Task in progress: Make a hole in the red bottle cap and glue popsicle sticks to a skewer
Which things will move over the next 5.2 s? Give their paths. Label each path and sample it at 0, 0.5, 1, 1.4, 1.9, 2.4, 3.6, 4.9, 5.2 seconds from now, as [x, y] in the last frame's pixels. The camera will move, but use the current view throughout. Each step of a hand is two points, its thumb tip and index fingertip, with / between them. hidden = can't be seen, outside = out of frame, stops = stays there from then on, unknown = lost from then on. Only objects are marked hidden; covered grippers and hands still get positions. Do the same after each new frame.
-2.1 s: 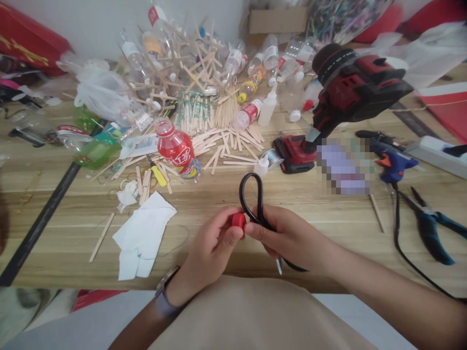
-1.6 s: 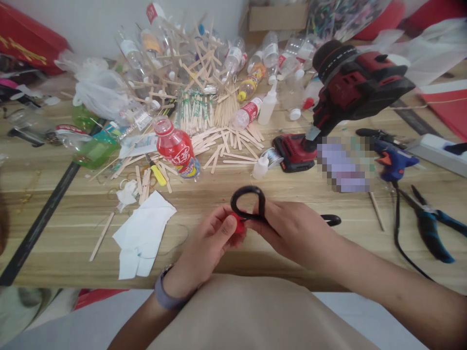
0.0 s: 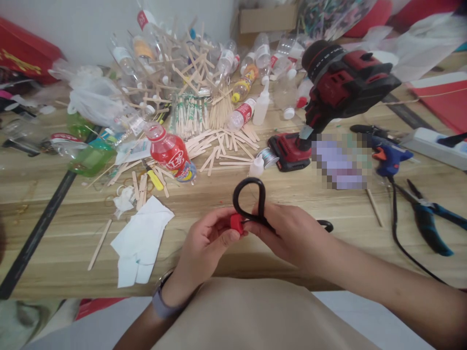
red bottle cap: [237, 224] [238, 223] [234, 224] [238, 227] [236, 224] [240, 227] [221, 216] [191, 216] [193, 220]
black scissors: [263, 219] [260, 219] [261, 219] [262, 221] [262, 218] [260, 219] [271, 205] [312, 220] [312, 220]
left hand: [239, 229]/[241, 212] [235, 236]/[240, 222] [238, 231]/[237, 212] [236, 233]/[242, 218] [238, 231]/[235, 215] [235, 232]/[243, 217] [219, 217]/[221, 207] [194, 218]/[196, 212] [195, 223]/[199, 215]
right hand: [248, 221]/[253, 225] [239, 227]/[252, 238] [247, 220]/[250, 220] [240, 228]/[258, 239] [248, 219]/[252, 223] [238, 226]/[258, 236] [252, 208]/[257, 210] [271, 248]/[256, 226] [223, 247]/[204, 225]

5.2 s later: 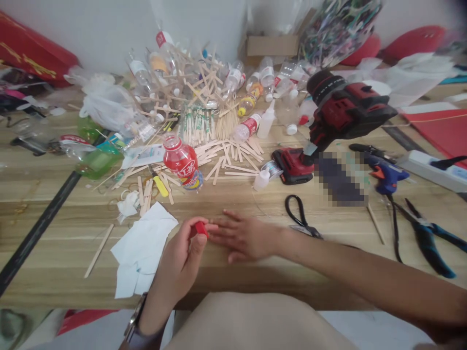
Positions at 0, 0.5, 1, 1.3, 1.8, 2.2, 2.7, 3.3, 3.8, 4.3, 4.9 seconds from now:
red bottle cap: [201, 228] [202, 229] [214, 227] [224, 214] [236, 207] [238, 211] [243, 216] [239, 210] stops
open plastic bottle with red label: [183, 163] [183, 163] [183, 163] [183, 163] [183, 163] [183, 163] [183, 163] [183, 163] [188, 175] [200, 201] [166, 173]
left hand: [203, 232]/[205, 224] [204, 232]/[207, 224] [219, 229]/[219, 221] [228, 218]/[225, 208] [239, 206]/[239, 200] [241, 208]/[244, 212] [237, 213]/[243, 214] [175, 196]/[167, 189] [197, 169]/[189, 166] [205, 191]/[206, 194] [184, 176]/[168, 166]
right hand: [227, 258]/[209, 235] [239, 278]/[221, 235] [224, 211]/[213, 206] [243, 211]/[240, 214] [239, 213]/[235, 199] [237, 217]/[232, 204] [237, 225]/[236, 207] [235, 214]/[236, 207] [238, 215]/[236, 206] stops

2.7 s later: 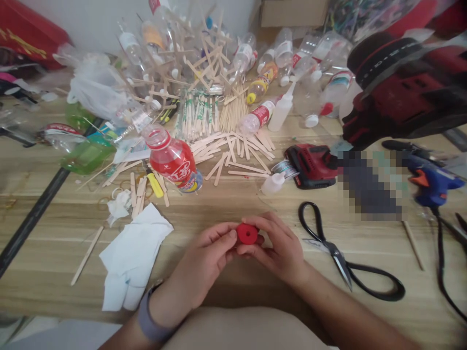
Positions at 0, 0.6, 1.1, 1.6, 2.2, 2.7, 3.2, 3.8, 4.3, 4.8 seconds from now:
red bottle cap: [247, 234] [242, 228] [244, 220] [237, 219] [239, 226] [239, 226] [246, 219] [256, 220] stops
open plastic bottle with red label: [174, 162] [174, 162] [179, 180] [194, 214] [151, 177] [163, 166] stops
left hand: [241, 231]/[248, 230] [164, 206]/[153, 197] [190, 173]/[183, 166] [200, 202]/[203, 202] [174, 182]/[157, 166] [185, 174]/[161, 157] [165, 198]/[125, 183] [236, 182]/[240, 185] [244, 173]/[241, 162] [220, 204]/[227, 211]
right hand: [240, 247]/[239, 221] [238, 223]/[240, 214] [241, 223]/[239, 212] [241, 220]/[237, 208] [240, 221]/[236, 210] [239, 221]/[236, 209] [245, 216]/[242, 206] [253, 212]/[249, 203] [249, 217]/[245, 206] [250, 218]/[245, 206]

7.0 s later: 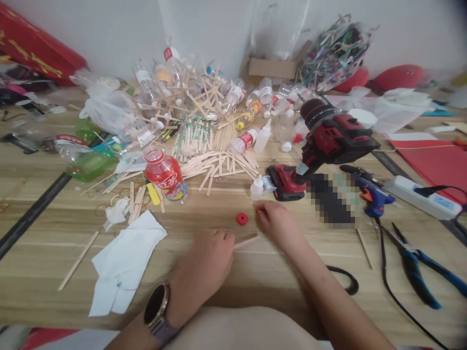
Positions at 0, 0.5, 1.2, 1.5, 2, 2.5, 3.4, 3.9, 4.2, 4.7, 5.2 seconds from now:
black scissors: [336, 270] [336, 270] [302, 251] [301, 257] [259, 233] [250, 228] [247, 229] [237, 230] [235, 229] [242, 230] [242, 231]
wooden popsicle stick: [245, 241] [242, 230] [247, 231] [247, 233] [243, 234] [240, 235] [241, 235] [237, 236] [236, 236] [242, 235] [242, 235]
left hand: [228, 246]/[229, 254] [226, 234]/[227, 241] [232, 232]/[235, 238] [233, 242]/[234, 245] [230, 257]/[238, 248] [232, 260]/[237, 249] [232, 260]/[236, 250] [224, 268]/[230, 259] [231, 266]/[233, 258] [232, 262]/[236, 254] [233, 265]/[236, 254]
right hand: [262, 213]/[256, 212] [261, 218]/[247, 205] [302, 253]/[304, 252] [297, 256]/[303, 259] [257, 235]/[267, 244] [255, 233]/[255, 228] [257, 230]/[255, 229] [255, 225]/[248, 228] [249, 227]/[249, 229] [249, 232]/[250, 230] [250, 232]/[249, 230]

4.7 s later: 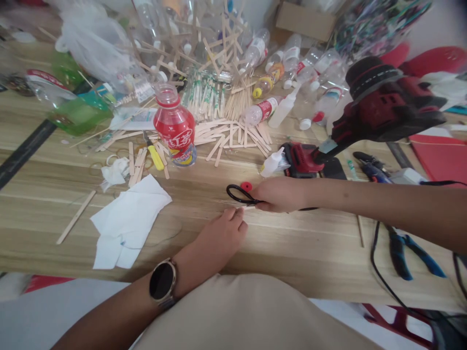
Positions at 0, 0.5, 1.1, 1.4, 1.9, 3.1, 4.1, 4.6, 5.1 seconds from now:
black scissors: [254, 202] [253, 203] [254, 203] [253, 204] [245, 202] [244, 215] [241, 202] [251, 220] [261, 226]
wooden popsicle stick: [247, 208] [247, 208] [247, 208] [247, 209] [237, 210] [237, 210] [237, 210] [237, 210] [246, 211]
left hand: [237, 231]/[241, 224] [239, 233]/[240, 225] [239, 232]/[241, 225] [238, 232]/[240, 224] [225, 238]/[226, 234] [218, 231]/[214, 240] [219, 234]/[215, 245] [209, 230]/[207, 240] [227, 222]/[235, 216]
right hand: [258, 205]/[257, 204] [258, 206]/[256, 204] [258, 206]/[254, 203] [258, 205]/[254, 203] [258, 208]/[261, 215] [261, 208]/[252, 212] [257, 210]/[261, 217] [257, 205]/[258, 212] [267, 214]/[258, 213]

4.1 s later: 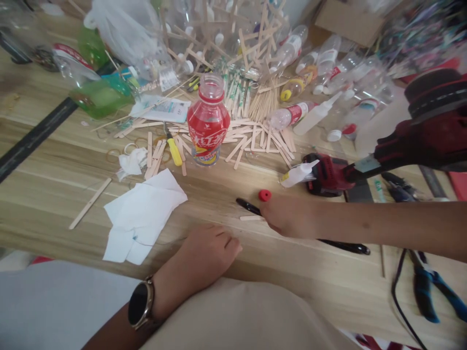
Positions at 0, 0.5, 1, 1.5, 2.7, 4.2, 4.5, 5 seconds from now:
black scissors: [258, 211] [267, 231] [285, 243] [275, 240] [291, 238] [305, 243] [293, 249] [315, 239]
wooden popsicle stick: [252, 219] [252, 219] [262, 220] [260, 211] [261, 208] [262, 210] [263, 211] [276, 205]
left hand: [236, 243]/[229, 253] [226, 239]/[223, 248] [251, 235]/[257, 228] [254, 238]/[252, 243] [256, 240]/[255, 237] [258, 241]/[261, 235] [257, 241]/[258, 239] [261, 229]/[272, 224]
right hand: [276, 222]/[279, 230] [277, 217]/[275, 224] [293, 232]/[282, 227] [283, 231]/[277, 235] [281, 230]/[276, 241] [285, 230]/[286, 247] [284, 233]/[284, 247] [295, 224]/[292, 238]

